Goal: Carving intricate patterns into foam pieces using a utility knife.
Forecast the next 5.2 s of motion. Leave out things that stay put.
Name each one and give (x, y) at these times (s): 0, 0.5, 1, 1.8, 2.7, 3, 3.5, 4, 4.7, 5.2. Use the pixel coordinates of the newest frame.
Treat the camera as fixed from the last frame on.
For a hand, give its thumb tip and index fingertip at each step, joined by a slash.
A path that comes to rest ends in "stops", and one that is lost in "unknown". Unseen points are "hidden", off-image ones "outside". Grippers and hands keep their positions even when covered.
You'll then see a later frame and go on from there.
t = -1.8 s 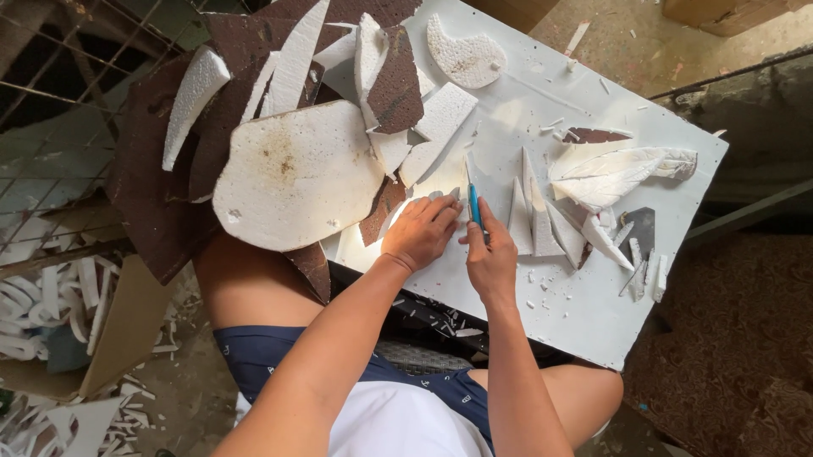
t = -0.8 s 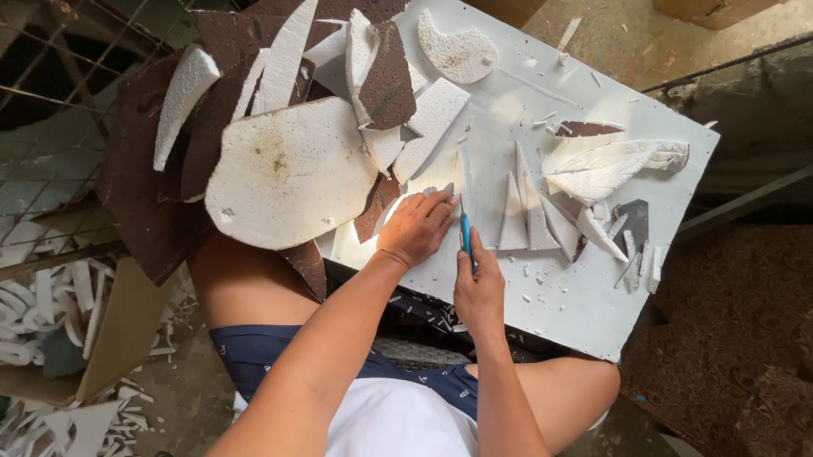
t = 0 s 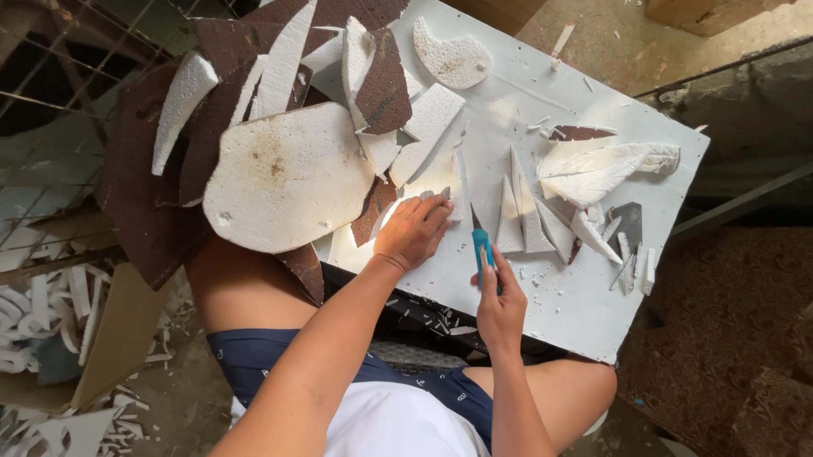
blue utility knife: (481, 246) (475, 231) (473, 238) (477, 229) (472, 221) (472, 223) (483, 226) (475, 213) stops
right hand: (488, 270)/(491, 247) (482, 249)/(484, 228) (481, 258)/(482, 237) (485, 251)/(488, 231) (480, 239)/(482, 220) (478, 243)/(481, 224) (488, 244)/(489, 224) (480, 231)/(482, 213) stops

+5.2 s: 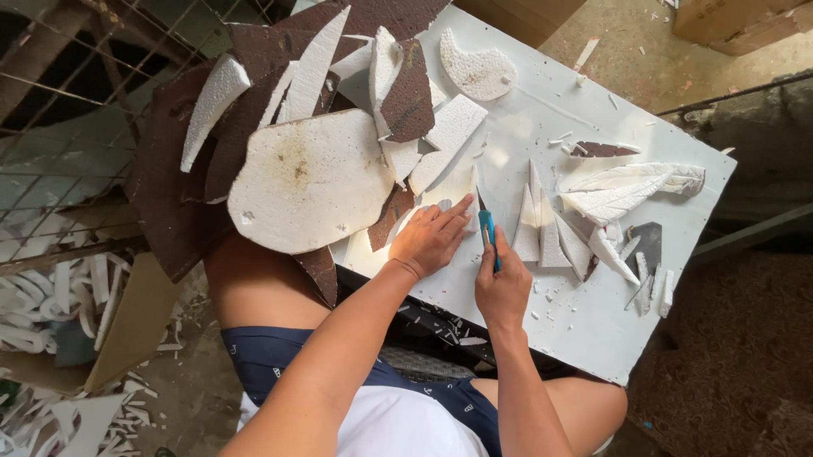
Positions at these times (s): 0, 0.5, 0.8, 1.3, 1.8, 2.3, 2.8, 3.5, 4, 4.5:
right hand: (490, 246)/(497, 227) (499, 246)/(498, 227) (498, 240)/(500, 222) (495, 238)/(497, 221) (495, 239)/(496, 222) (496, 236)/(496, 220) (505, 232)/(503, 214) (499, 243)/(497, 225) (498, 239)/(496, 222) (499, 236)/(497, 218)

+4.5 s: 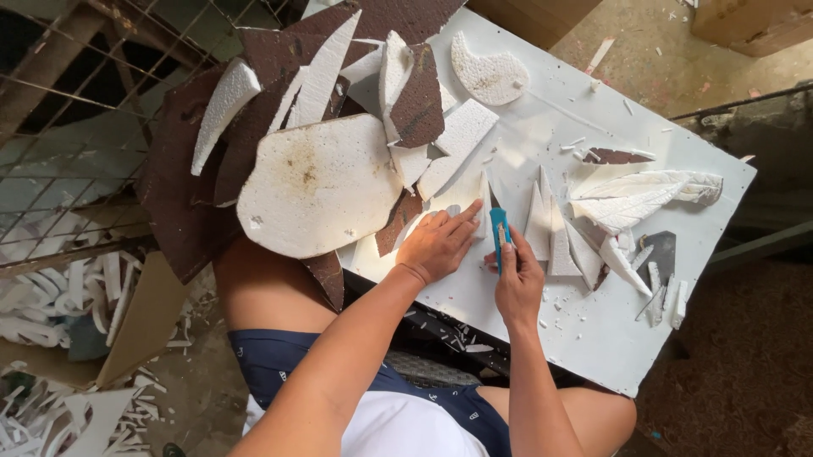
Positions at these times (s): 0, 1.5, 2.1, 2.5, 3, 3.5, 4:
blue utility knife: (499, 226) (497, 228) (504, 222) (499, 227) (497, 223) (512, 215) (498, 165)
right hand: (509, 244)/(507, 226) (508, 245)/(506, 227) (517, 236)/(511, 219) (510, 243)/(508, 225) (510, 238)/(506, 221) (520, 229)/(520, 214) (486, 191)/(508, 164)

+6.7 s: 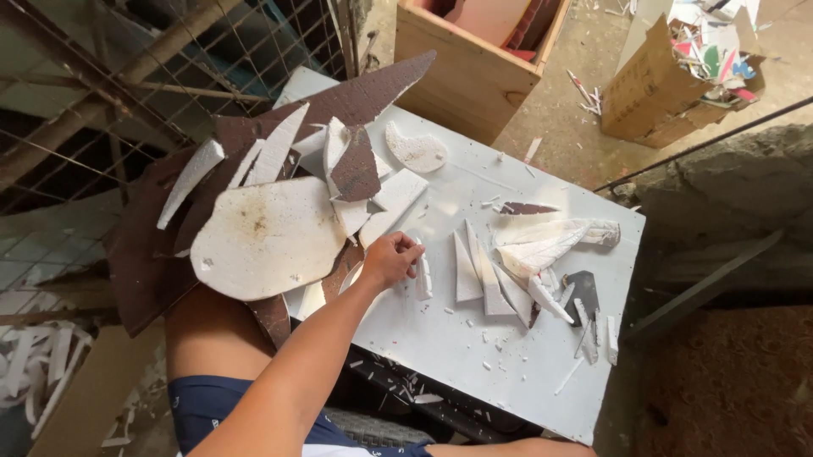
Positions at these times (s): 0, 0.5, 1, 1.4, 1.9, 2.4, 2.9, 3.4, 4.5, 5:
blue utility knife: hidden hidden hidden (497, 341) (470, 296) (456, 289) (455, 302) (451, 291) (421, 301) (422, 301)
small white foam wedge: (424, 272) (426, 269) (420, 266) (424, 286) (422, 281) (407, 275) (409, 272) (407, 275) (407, 259) (407, 259)
left hand: (422, 247)/(420, 252) (422, 249)/(419, 254) (421, 249)/(416, 246) (426, 257)/(423, 244) (393, 275)/(391, 276) (413, 307)/(413, 287) (417, 307)/(418, 283) (411, 310)/(415, 285) (415, 305)/(415, 272) (415, 303)/(416, 271)

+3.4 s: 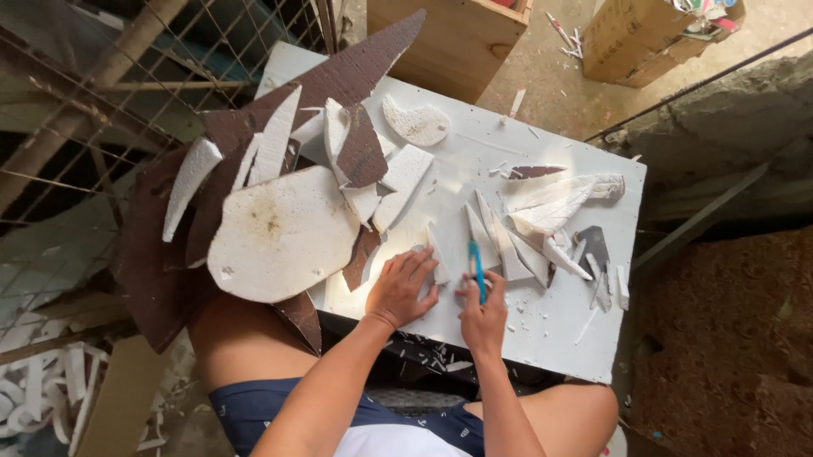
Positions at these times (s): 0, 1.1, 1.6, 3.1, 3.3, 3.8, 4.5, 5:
blue utility knife: (476, 264) (449, 277) (450, 278) (450, 278) (451, 277) (448, 273) (462, 277) (452, 282)
small white foam wedge: (436, 255) (435, 237) stops
right hand: (471, 283)/(477, 275) (447, 308)/(455, 273) (451, 309)/(459, 272) (453, 305)/(460, 276) (453, 303)/(459, 275) (452, 301)/(457, 274) (459, 303)/(470, 275) (455, 308)/(462, 279)

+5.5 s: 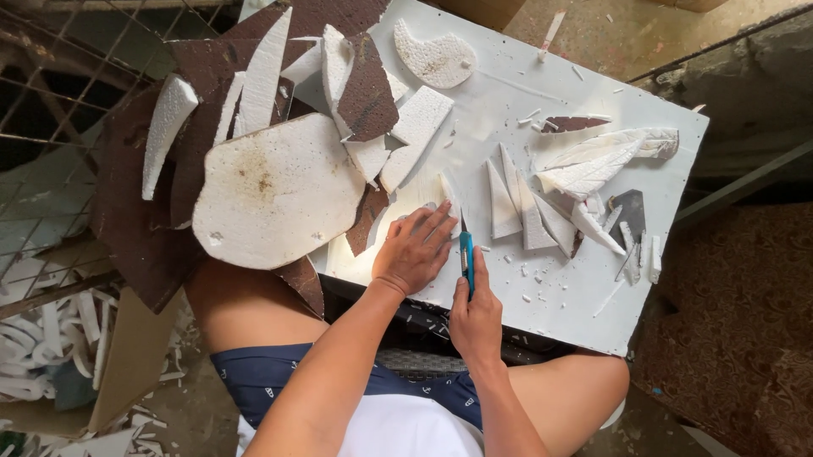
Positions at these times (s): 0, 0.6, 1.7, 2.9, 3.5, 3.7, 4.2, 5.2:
blue utility knife: (466, 251) (464, 251) (468, 257) (473, 261) (463, 253) (461, 252) (470, 259) (487, 254)
right hand: (465, 282)/(477, 249) (463, 287)/(474, 251) (466, 284)/(477, 254) (473, 288)/(482, 258) (461, 284)/(474, 247) (457, 289)/(470, 250) (469, 284)/(480, 251) (485, 278)/(496, 246)

